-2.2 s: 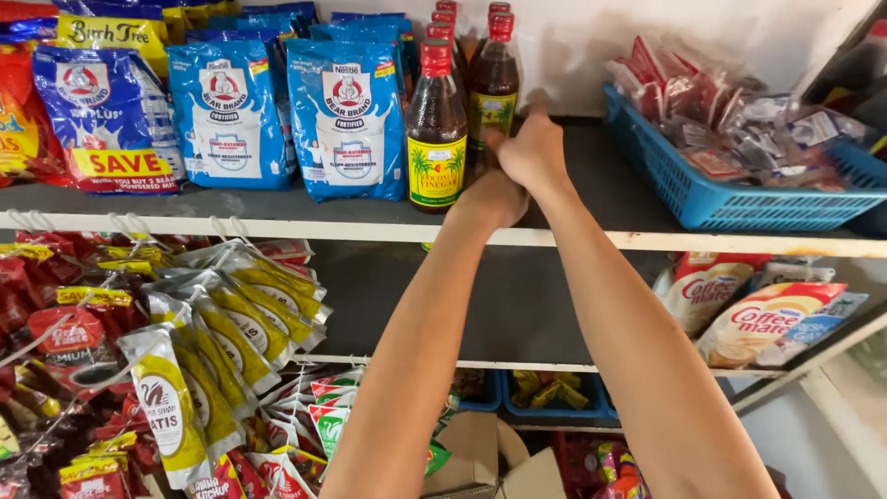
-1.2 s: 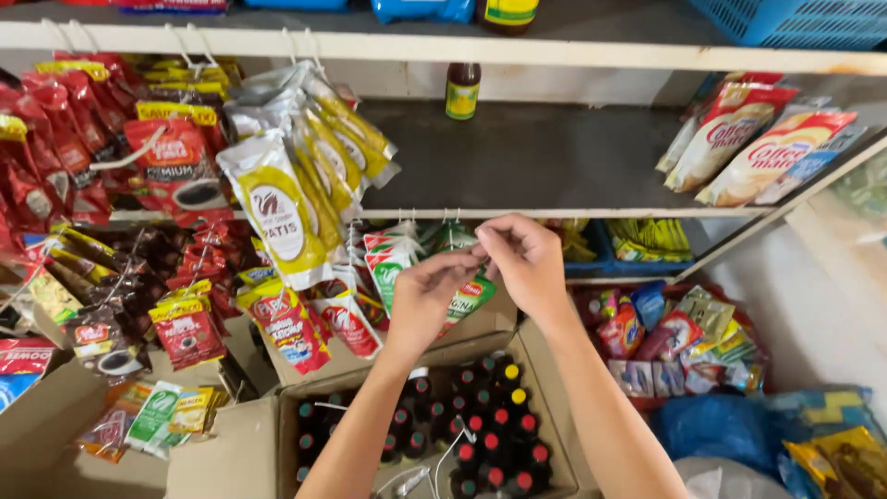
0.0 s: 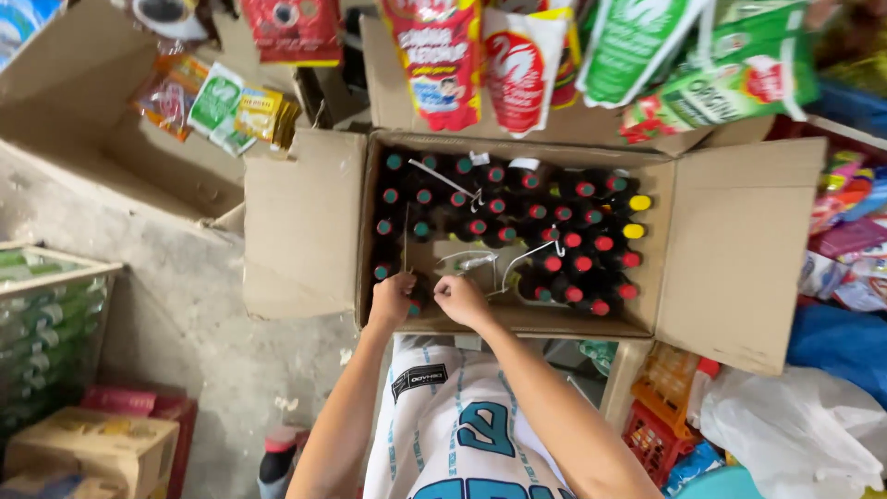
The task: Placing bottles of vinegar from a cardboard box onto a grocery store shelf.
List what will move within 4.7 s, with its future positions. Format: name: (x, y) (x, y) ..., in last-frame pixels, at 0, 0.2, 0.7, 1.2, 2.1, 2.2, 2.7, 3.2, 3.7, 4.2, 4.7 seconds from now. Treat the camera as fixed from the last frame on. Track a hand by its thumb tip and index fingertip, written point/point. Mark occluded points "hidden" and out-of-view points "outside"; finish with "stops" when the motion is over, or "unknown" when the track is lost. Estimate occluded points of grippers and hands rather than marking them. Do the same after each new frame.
vinegar bottle with yellow label: (419, 298) (417, 297) (416, 296) (418, 294) (609, 306) (665, 316) outside hidden hidden hidden hidden
left hand: (401, 292)/(413, 276) (403, 302)/(405, 281) (401, 315)/(403, 287) (404, 317)/(402, 284) (597, 354)/(592, 267) (654, 379)/(653, 279) outside unknown
right hand: (436, 295)/(436, 290) (437, 304)/(434, 286) (425, 309)/(416, 304) (434, 306)/(425, 301) (667, 299)/(655, 267) (748, 299)/(734, 263) outside unknown

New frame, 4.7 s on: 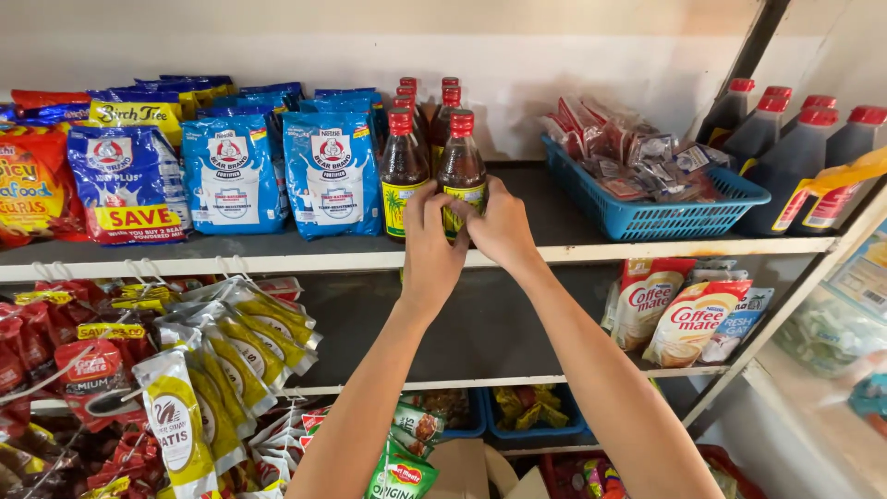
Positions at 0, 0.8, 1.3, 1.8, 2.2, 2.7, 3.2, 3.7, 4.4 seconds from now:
vinegar bottle with yellow label: (462, 173) (454, 164) (453, 156) (448, 152) (450, 146) (442, 162) stops
left hand: (464, 228)/(447, 196) (454, 237)/(440, 207) (463, 242)/(445, 209) (462, 239)/(449, 219) (461, 235)/(448, 211) (452, 269)/(447, 223) (420, 431)/(418, 398) outside outside
right hand: (456, 203)/(478, 180) (446, 207)/(479, 205) (442, 201)/(474, 194) (437, 199)/(472, 191) (442, 198)/(471, 187) (460, 249)/(457, 218) (445, 417)/(445, 384) outside outside

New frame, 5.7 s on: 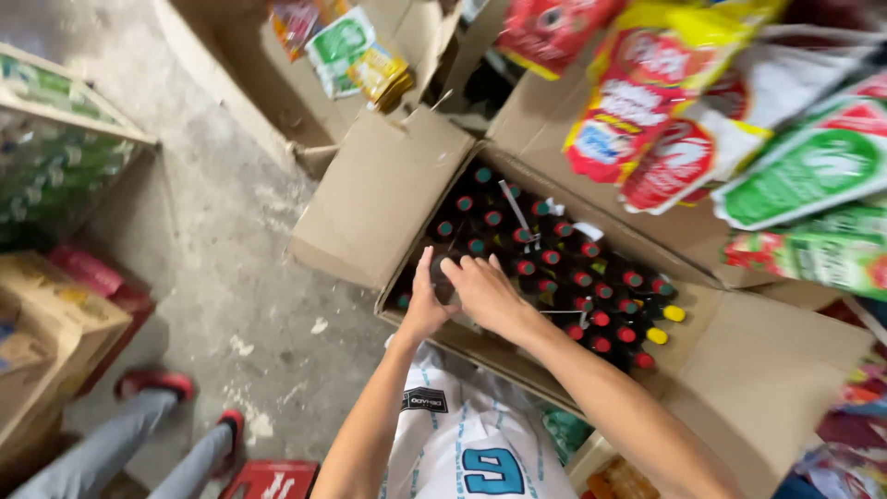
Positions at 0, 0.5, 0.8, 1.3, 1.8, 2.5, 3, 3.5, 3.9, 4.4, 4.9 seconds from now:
vinegar bottle with yellow label: (443, 279) (747, 369) outside hidden hidden hidden hidden hidden hidden hidden hidden
left hand: (463, 305)/(429, 247) (645, 356)/(643, 266) outside unknown
right hand: (463, 293)/(451, 271) (725, 349)/(731, 305) outside unknown

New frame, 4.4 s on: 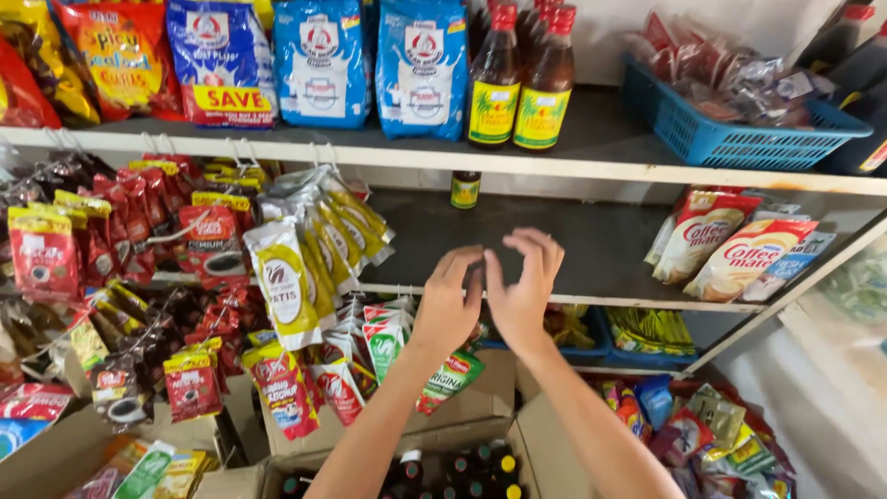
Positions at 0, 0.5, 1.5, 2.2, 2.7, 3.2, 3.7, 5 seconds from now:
vinegar bottle with yellow label: hidden hidden outside outside outside outside (448, 441) (647, 102)
left hand: (476, 275)/(480, 254) (395, 445)/(398, 432) outside outside outside outside (442, 444)/(456, 414) (605, 144)/(593, 114)
right hand: (489, 255)/(508, 241) (395, 431)/(396, 424) outside outside outside (344, 491)/(346, 471) (472, 472)/(488, 431) (610, 141)/(664, 93)

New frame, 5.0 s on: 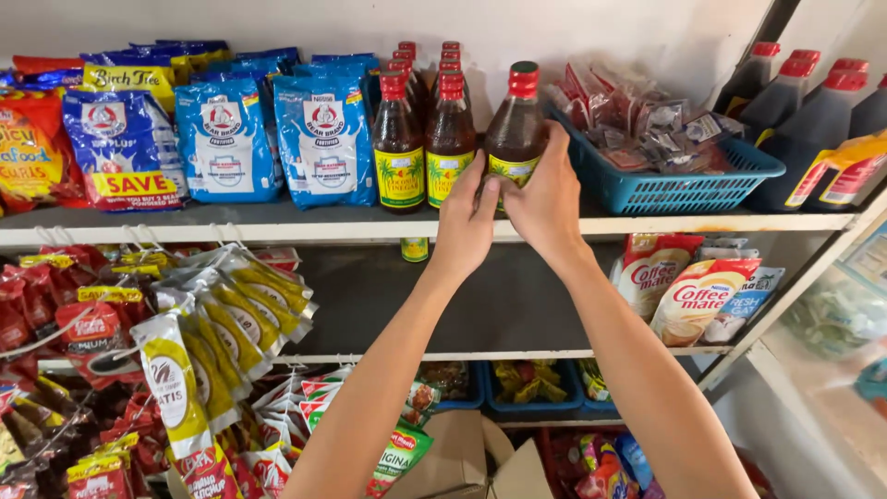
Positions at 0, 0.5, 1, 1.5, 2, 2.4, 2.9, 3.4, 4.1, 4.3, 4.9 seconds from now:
vinegar bottle with yellow label: (516, 136) (501, 122) (488, 109) (482, 99) (481, 92) (481, 93) (490, 111) stops
left hand: (493, 180)/(482, 149) (501, 211)/(492, 171) (503, 210)/(492, 187) (502, 210)/(491, 189) (510, 213)/(492, 188) (507, 209)/(490, 188) (501, 211)/(490, 177) (451, 329)/(454, 278) outside outside outside
right hand: (499, 176)/(544, 124) (490, 160)/(528, 121) (480, 142)/(510, 113) (470, 127)/(502, 107) (473, 117)/(499, 100) (473, 118)/(502, 103) (486, 122)/(507, 115) (478, 259)/(484, 251) outside outside outside

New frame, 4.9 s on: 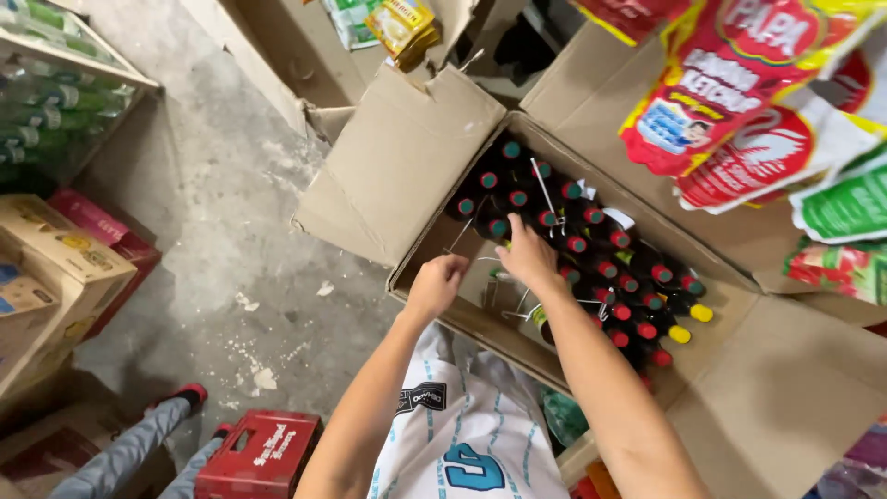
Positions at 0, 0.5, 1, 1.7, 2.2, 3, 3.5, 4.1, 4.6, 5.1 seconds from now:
vinegar bottle with yellow label: (495, 227) (491, 227) (540, 253) outside hidden hidden hidden hidden hidden hidden
left hand: (459, 268)/(466, 258) (451, 276)/(459, 266) (512, 293)/(515, 209) outside unknown
right hand: (498, 246)/(510, 210) (501, 245)/(501, 230) (553, 255)/(561, 228) outside unknown

